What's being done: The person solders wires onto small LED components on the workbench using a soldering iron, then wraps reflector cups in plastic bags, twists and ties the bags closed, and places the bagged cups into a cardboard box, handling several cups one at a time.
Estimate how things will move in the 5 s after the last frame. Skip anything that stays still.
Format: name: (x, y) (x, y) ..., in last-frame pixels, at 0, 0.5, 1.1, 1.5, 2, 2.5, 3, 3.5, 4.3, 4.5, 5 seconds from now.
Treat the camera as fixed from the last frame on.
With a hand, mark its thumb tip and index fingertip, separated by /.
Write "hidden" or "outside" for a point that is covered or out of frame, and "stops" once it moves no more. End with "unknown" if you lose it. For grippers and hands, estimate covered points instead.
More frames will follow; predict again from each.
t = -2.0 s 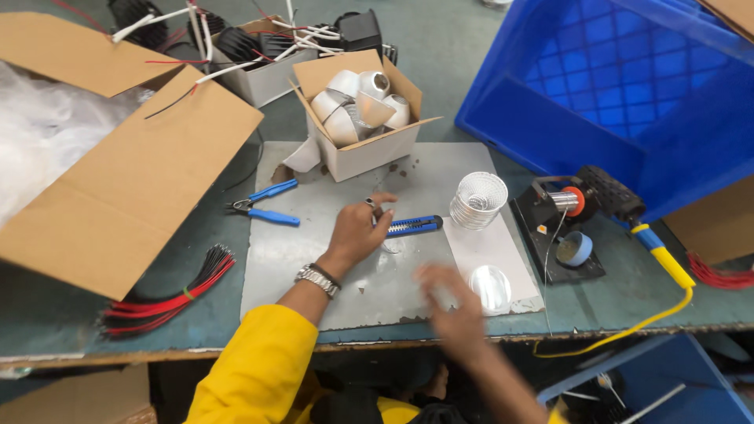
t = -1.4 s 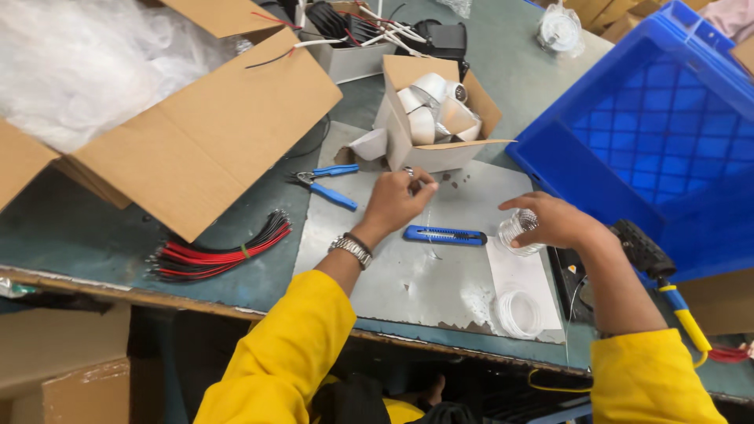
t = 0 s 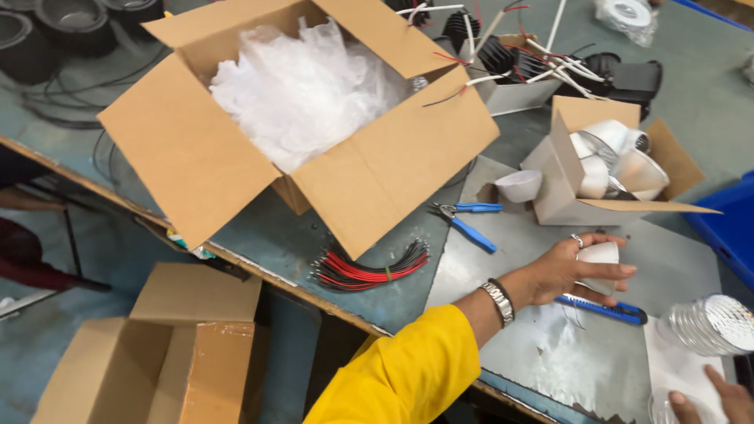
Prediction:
silver reflector cup: (598, 265) (592, 250) (590, 256) (567, 225) (580, 250) (581, 251) (580, 252) (576, 251) (592, 256) stops
clear round lens: (681, 412) (674, 407) (750, 354) (665, 261) (644, 264) (627, 262) (620, 262) (612, 260) (605, 261) (604, 261) (595, 263)
left hand: (630, 275)/(630, 245) (617, 269)/(620, 237) (599, 262)/(610, 229) (561, 222)/(576, 193) (577, 268)/(594, 227) (576, 262)/(592, 228) (575, 262)/(591, 229) (576, 260)/(586, 224) (574, 265)/(588, 231) (574, 271)/(587, 221) (564, 271)/(587, 234)
right hand: (666, 374)/(691, 350) (631, 393)/(653, 353) (710, 370)/(749, 331) (587, 283)/(633, 234) (576, 285)/(621, 233) (568, 283)/(602, 232) (564, 281)/(599, 230) (562, 281)/(594, 230) (592, 259)/(603, 228) (594, 256)/(591, 230) (581, 255)/(580, 236)

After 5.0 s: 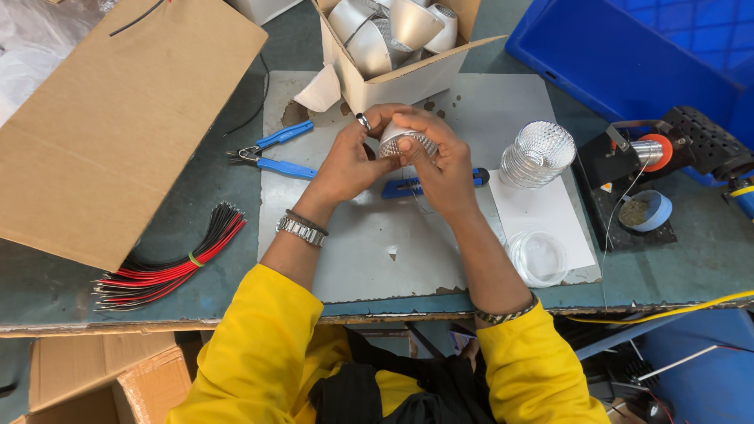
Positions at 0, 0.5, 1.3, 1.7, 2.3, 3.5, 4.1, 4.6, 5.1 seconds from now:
silver reflector cup: (408, 140) (395, 124) (410, 130) outside outside stops
silver reflector cup: (544, 147) (544, 147) (544, 147) (544, 147) (542, 144) (445, 181) (408, 132) (422, 158) (413, 145)
clear round lens: (408, 145) (395, 124) (410, 130) outside outside stops
clear round lens: (538, 257) (538, 257) (538, 257) (538, 257) (538, 257) (532, 255) (490, 254) (485, 200) (434, 138)
stack of clear lenses: (538, 259) (538, 259) (538, 259) (538, 259) (538, 259) (532, 258) (491, 257) (492, 248) (492, 248)
left hand: (404, 163)/(407, 114) (399, 144)/(391, 93) (423, 147)/(411, 105) (395, 109)/(388, 104) (438, 168)/(418, 175) (449, 176)/(465, 148) (420, 146)/(420, 99) (424, 168)/(437, 123) (414, 151)/(423, 109)
right hand: (402, 141)/(397, 120) (422, 124)/(417, 95) (442, 111)/(425, 100) outside (537, 156)/(559, 122) (519, 278)/(521, 223) (486, 278)/(475, 231) (475, 232)/(476, 159) (422, 188)/(429, 115)

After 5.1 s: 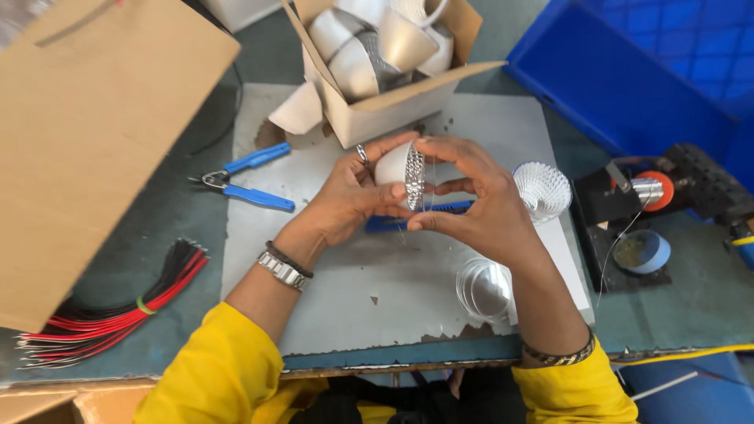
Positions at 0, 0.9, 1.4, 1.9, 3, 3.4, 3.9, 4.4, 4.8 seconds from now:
silver reflector cup: (401, 175) (404, 182) (401, 184) (368, 188) (363, 198) (369, 194) (363, 186) (467, 116) (463, 36)
clear round lens: (424, 179) (422, 183) (417, 186) (370, 190) (366, 199) (372, 195) (365, 187) (463, 117) (466, 21)
left hand: (401, 186)/(414, 135) (407, 188)/(414, 134) (399, 189)/(409, 142) (362, 200)/(357, 159) (355, 203)/(344, 181) (364, 200)/(364, 180) (332, 180)/(350, 179) (365, 141)/(382, 133) (404, 144)/(417, 138)
right hand: (410, 227)/(419, 146) (401, 228)/(416, 149) (394, 228)/(407, 150) (359, 229)/(375, 170) (403, 203)/(385, 183) (410, 197)/(391, 176) (403, 197)/(390, 167) (461, 134)/(493, 81) (475, 62)/(505, 7)

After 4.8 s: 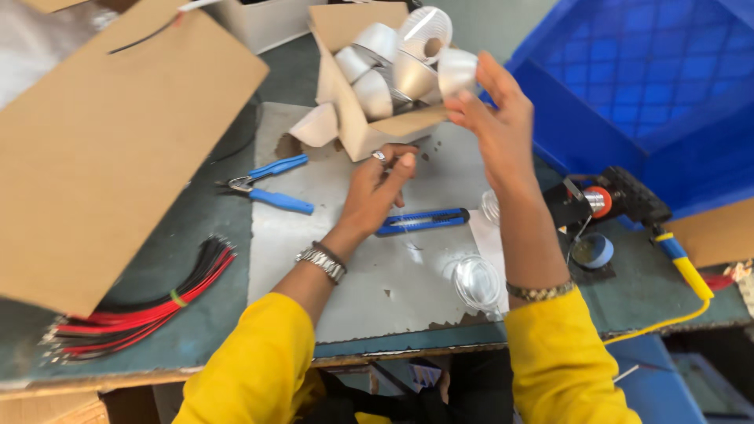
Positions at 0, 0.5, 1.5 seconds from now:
left hand: (409, 158)/(415, 155) (418, 173)/(411, 166) (382, 198)/(376, 193)
right hand: (464, 95)/(485, 56) (481, 264)/(483, 228) (378, 422)/(374, 387)

